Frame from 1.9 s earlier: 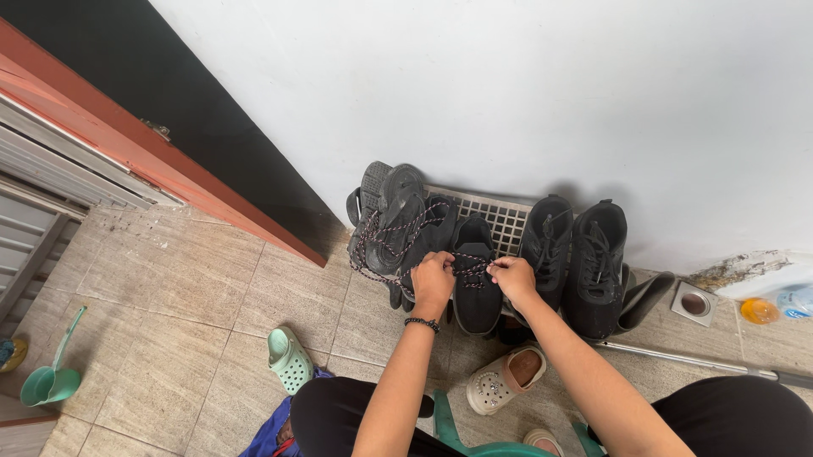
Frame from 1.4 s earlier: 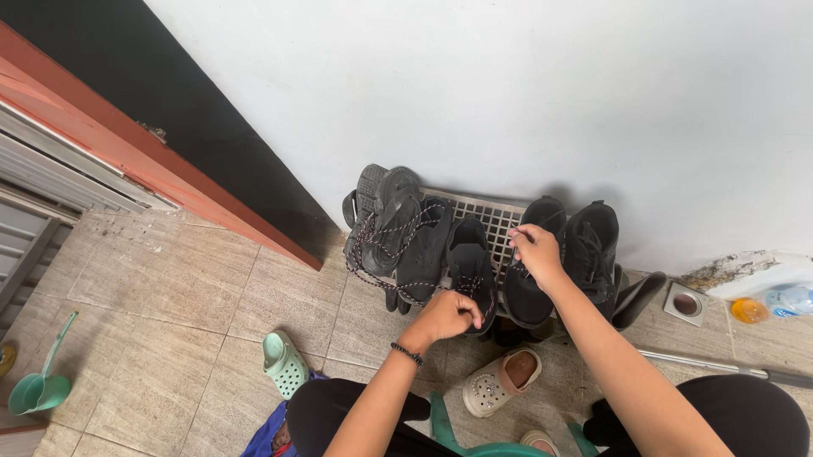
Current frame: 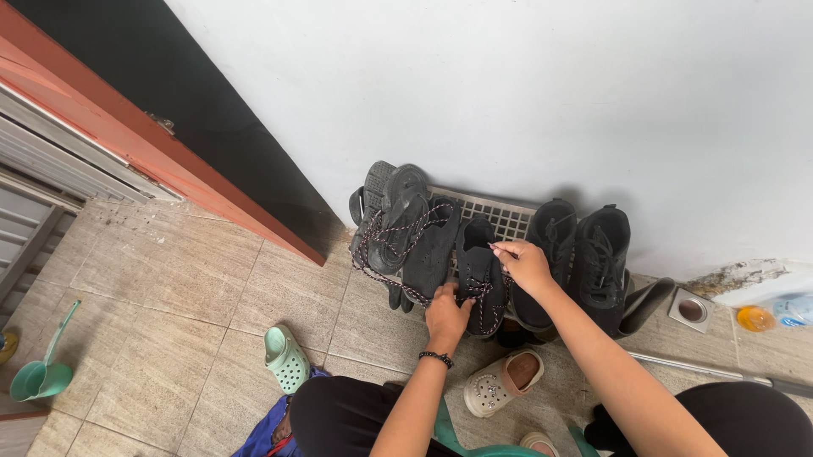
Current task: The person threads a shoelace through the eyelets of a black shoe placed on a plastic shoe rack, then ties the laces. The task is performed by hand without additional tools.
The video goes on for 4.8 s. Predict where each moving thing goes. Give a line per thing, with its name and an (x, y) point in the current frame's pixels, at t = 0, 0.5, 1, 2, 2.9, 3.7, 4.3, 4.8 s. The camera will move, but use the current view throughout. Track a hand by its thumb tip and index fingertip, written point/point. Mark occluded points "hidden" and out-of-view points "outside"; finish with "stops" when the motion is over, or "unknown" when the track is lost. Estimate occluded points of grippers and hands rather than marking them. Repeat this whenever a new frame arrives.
left hand: (471, 300)/(456, 287) (444, 256)/(455, 259) (448, 267)/(465, 267) (470, 300)/(473, 293) (467, 285)/(463, 282) stops
right hand: (498, 253)/(493, 247) (502, 277)/(497, 275) (492, 276)/(485, 275) (501, 278)/(500, 272) (486, 279)/(489, 284) (475, 258)/(473, 258) (477, 259)/(476, 258) (471, 261)/(469, 261)

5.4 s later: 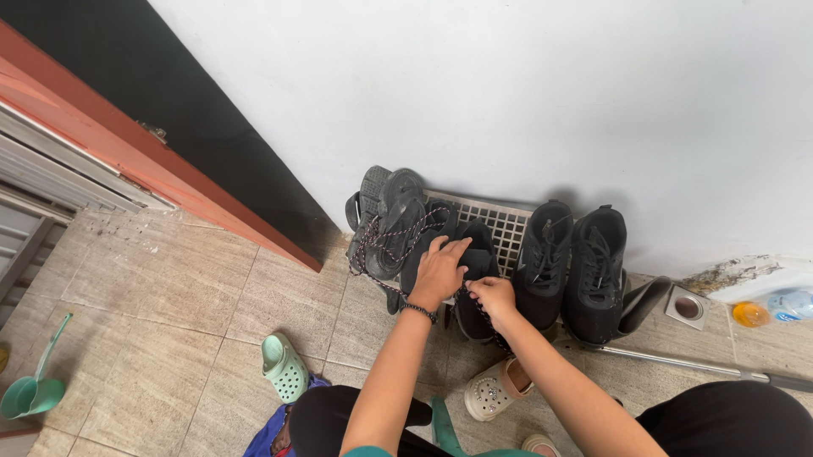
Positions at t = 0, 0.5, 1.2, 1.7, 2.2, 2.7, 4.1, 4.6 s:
black speckled shoelace: (473, 298) (467, 290) (463, 288) (462, 291) (459, 287) (454, 290) (457, 282) (462, 285)
left hand: (464, 270)/(466, 240) (467, 266)/(465, 251) (469, 267)/(464, 252) (457, 259)/(454, 244) (457, 277)/(454, 275) (455, 274)/(454, 282) (457, 265)/(456, 271) (459, 265)/(460, 271)

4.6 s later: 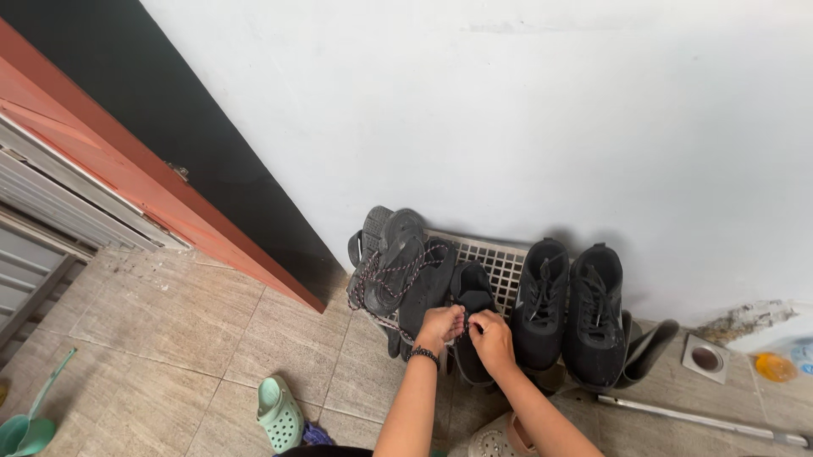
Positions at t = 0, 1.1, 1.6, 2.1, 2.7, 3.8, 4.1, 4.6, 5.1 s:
black speckled shoelace: (462, 325) (479, 325) (479, 327) (475, 322) (472, 317) (465, 319) (465, 320) (461, 315) (471, 311)
left hand: (461, 305)/(462, 311) (468, 290)/(467, 296) (466, 301)/(467, 298) (461, 317)/(459, 310) (456, 318)/(455, 312) (453, 314)/(453, 308) (454, 315)/(454, 309) (448, 321)/(449, 315) (464, 314)/(451, 310)
right hand: (472, 324)/(472, 320) (474, 305)/(477, 296) (472, 295)/(471, 300) (487, 277)/(488, 284) (659, 210)/(647, 217) (481, 298)/(480, 289) (476, 297)/(478, 297) (510, 245)/(508, 246) (490, 280)/(497, 267)

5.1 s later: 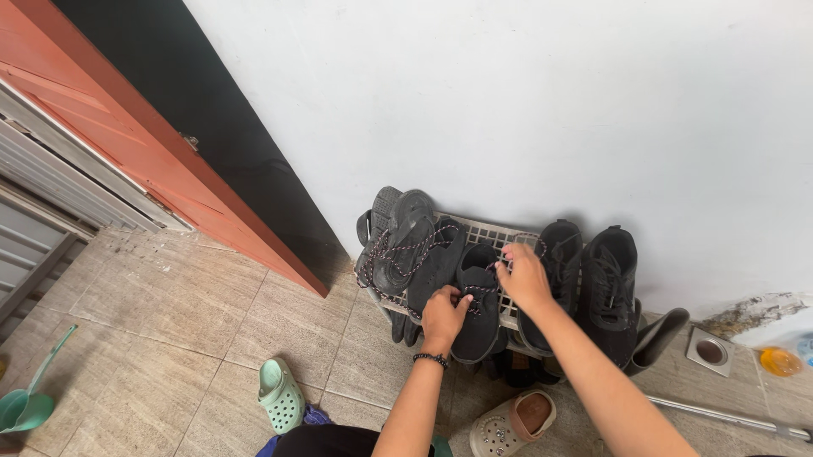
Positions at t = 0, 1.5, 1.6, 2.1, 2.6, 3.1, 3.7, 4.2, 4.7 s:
left hand: (471, 297)/(457, 294) (455, 289)/(451, 293) (456, 289)/(452, 292) (449, 308)/(443, 302) (424, 294)/(434, 278) (445, 275)/(442, 256) (404, 293)/(400, 288) (430, 307)/(420, 299) (475, 288)/(480, 253)
right hand: (498, 264)/(505, 251) (485, 299)/(487, 309) (486, 299)/(486, 309) (485, 307)/(487, 310) (489, 311)/(485, 306) (455, 336)/(453, 339) (575, 294)/(575, 287) (554, 291)/(549, 280) (544, 282)/(540, 271)

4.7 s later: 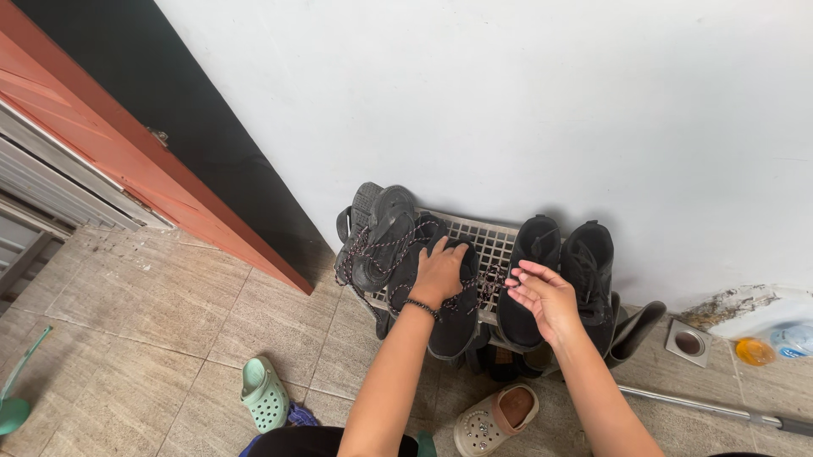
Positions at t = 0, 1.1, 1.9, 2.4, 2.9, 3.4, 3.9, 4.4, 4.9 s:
left hand: (459, 282)/(464, 247) (474, 281)/(468, 265) (473, 278)/(467, 280) (477, 280)/(473, 277) (475, 284)/(467, 273) stops
right hand: (525, 275)/(522, 264) (482, 299)/(481, 297) (481, 300)/(483, 302) (479, 298)/(478, 302) (479, 300)/(476, 302) (476, 299)/(475, 298) (479, 296)/(478, 298) (479, 296)/(485, 291) (478, 297)/(487, 294)

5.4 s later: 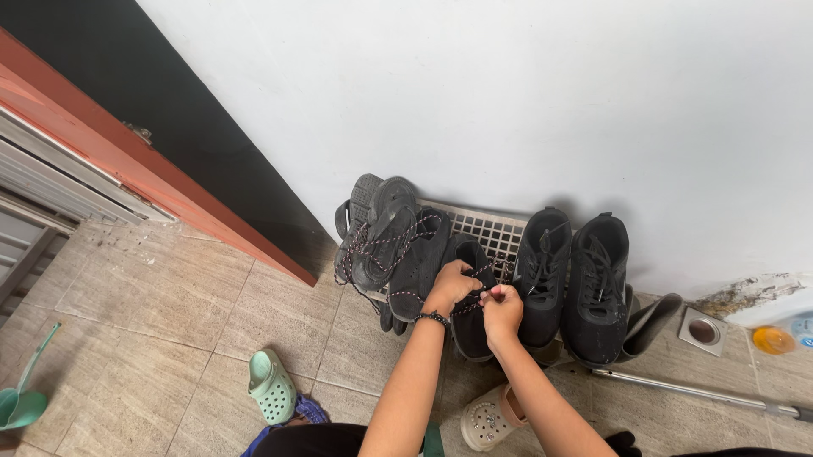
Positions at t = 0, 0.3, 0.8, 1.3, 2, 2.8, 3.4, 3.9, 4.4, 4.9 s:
black speckled shoelace: (471, 302) (471, 302) (469, 302) (466, 307) (467, 309) (475, 297) (483, 291) (475, 290) (473, 290) (486, 296)
left hand: (478, 284)/(471, 271) (478, 290)/(471, 278) (473, 278)/(469, 270) (474, 287)/(467, 274) (476, 291)/(471, 274) (473, 297)/(472, 271) (470, 283)/(478, 264) (457, 268)/(453, 245) (447, 324)/(444, 317) (469, 275)/(476, 253)
right hand: (483, 293)/(489, 292) (492, 268)/(494, 268) (482, 298)/(490, 293) (481, 302)/(482, 301) (481, 297)/(483, 295) (488, 271)/(491, 270) (555, 226)/(546, 231) (563, 234)/(555, 236) (533, 242)/(526, 243) (546, 240)/(537, 237)

